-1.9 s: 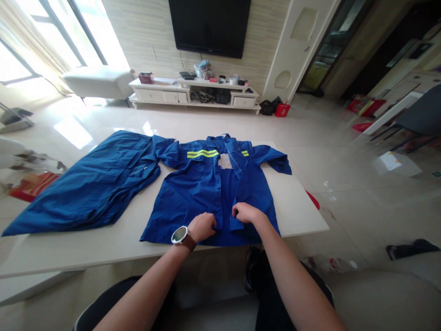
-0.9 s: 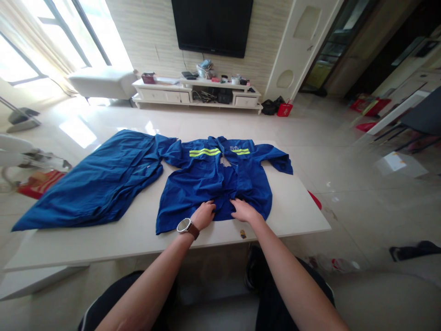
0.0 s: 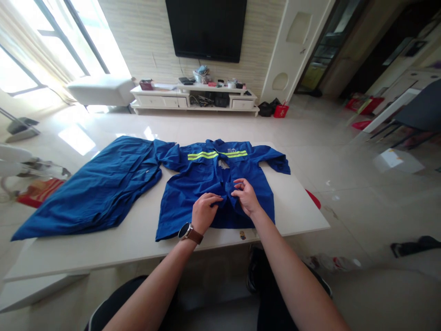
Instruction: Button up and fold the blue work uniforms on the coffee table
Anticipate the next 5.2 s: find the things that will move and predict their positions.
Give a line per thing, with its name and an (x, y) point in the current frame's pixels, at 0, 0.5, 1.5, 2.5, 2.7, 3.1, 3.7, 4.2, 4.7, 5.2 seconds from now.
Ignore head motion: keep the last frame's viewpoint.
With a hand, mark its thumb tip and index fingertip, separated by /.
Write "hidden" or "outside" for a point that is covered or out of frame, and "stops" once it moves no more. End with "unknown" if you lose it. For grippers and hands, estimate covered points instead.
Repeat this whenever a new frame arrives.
blue work shirt with yellow stripes: (218, 181) (222, 180) (228, 182) stops
left hand: (215, 204)/(224, 200) (215, 201)/(219, 199) (222, 204)/(224, 202) (224, 203)/(225, 202) (223, 202)/(224, 201) (221, 202)/(222, 201) (220, 200)/(220, 189) (220, 202)/(220, 199) stops
right hand: (233, 192)/(235, 183) (220, 197)/(222, 195) (223, 196)/(223, 197) stops

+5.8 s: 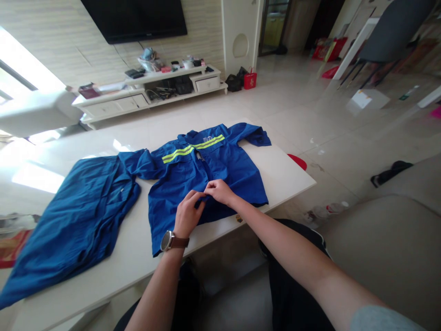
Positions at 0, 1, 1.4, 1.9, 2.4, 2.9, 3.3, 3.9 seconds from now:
blue work shirt with yellow stripes: (204, 175) (204, 175) (204, 177) (204, 177) (204, 176) (204, 177) (205, 183) (205, 184)
left hand: (204, 200)/(208, 196) (202, 208)/(207, 205) (207, 222)/(213, 222) (214, 231)/(213, 229) (209, 214)/(209, 213) (212, 215)/(208, 211) (211, 223)/(212, 225) (217, 219)/(219, 218)
right hand: (205, 191)/(206, 194) (207, 194)/(210, 198) (210, 209)/(202, 205) (217, 206)/(215, 208) (213, 205)/(211, 208) (220, 195)/(214, 192) (220, 204)/(214, 205) (217, 205)/(213, 204)

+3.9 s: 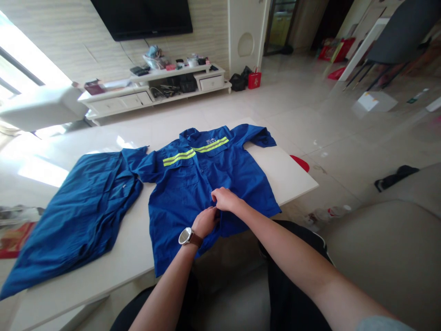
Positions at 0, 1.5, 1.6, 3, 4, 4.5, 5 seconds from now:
left hand: (217, 219)/(219, 218) (207, 202)/(210, 201) (207, 202)/(210, 201) (206, 201)/(208, 200) (209, 197)/(208, 200) (209, 196)/(207, 198) (208, 197)/(203, 197)
right hand: (218, 204)/(213, 203) (211, 199)/(206, 194) (212, 198)/(206, 193) (210, 197)/(206, 195) (210, 200)/(204, 198) stops

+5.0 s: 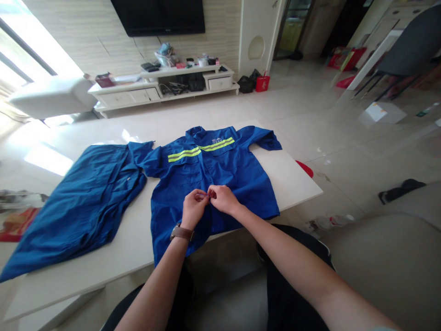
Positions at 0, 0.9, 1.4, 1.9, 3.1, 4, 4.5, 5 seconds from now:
left hand: (212, 196)/(206, 196) (214, 197)/(211, 201) (210, 195)/(208, 196) (213, 199)/(208, 194) (212, 197)/(207, 197) (210, 199)/(208, 201) (208, 198)/(207, 197) (217, 205)/(216, 207)
right hand: (212, 198)/(208, 198) (212, 198)/(205, 197) (211, 196)/(206, 196) (212, 195)/(207, 194) (210, 193)/(211, 196) (211, 194)/(212, 196) (210, 193)/(212, 196) (212, 196)/(217, 194)

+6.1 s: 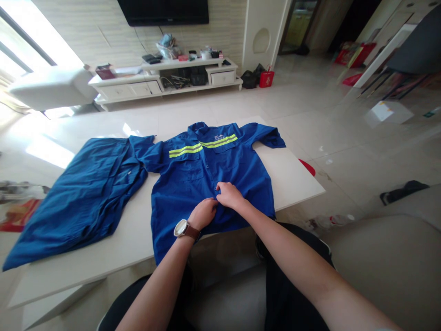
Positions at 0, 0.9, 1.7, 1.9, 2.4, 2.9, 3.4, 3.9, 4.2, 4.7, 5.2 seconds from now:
left hand: (213, 208)/(220, 210) (216, 206)/(219, 198) (216, 203)/(221, 197) (216, 202)/(221, 198) (217, 198)/(219, 198) (210, 194)/(212, 194) (214, 193)/(215, 194) (212, 192)/(214, 193) (213, 191)/(214, 191) (212, 191)/(213, 190) (211, 190)/(210, 188)
right hand: (220, 196)/(216, 191) (222, 192)/(219, 190) (231, 196)/(229, 192) (230, 195)/(228, 191) (221, 192)/(219, 188) (220, 185)/(216, 184) (220, 185)/(214, 184) (214, 190)/(210, 187) stops

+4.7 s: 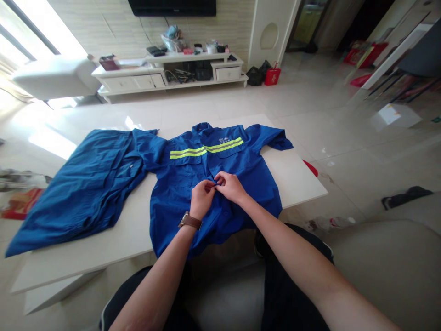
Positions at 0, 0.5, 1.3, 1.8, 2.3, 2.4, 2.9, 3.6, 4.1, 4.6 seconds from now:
left hand: (214, 188)/(216, 186) (213, 186)/(213, 185) (213, 188)/(214, 189) (214, 188)/(214, 189) (217, 187)/(211, 194) (216, 187)/(211, 194) (215, 188)/(210, 195) (214, 185)/(214, 191) stops

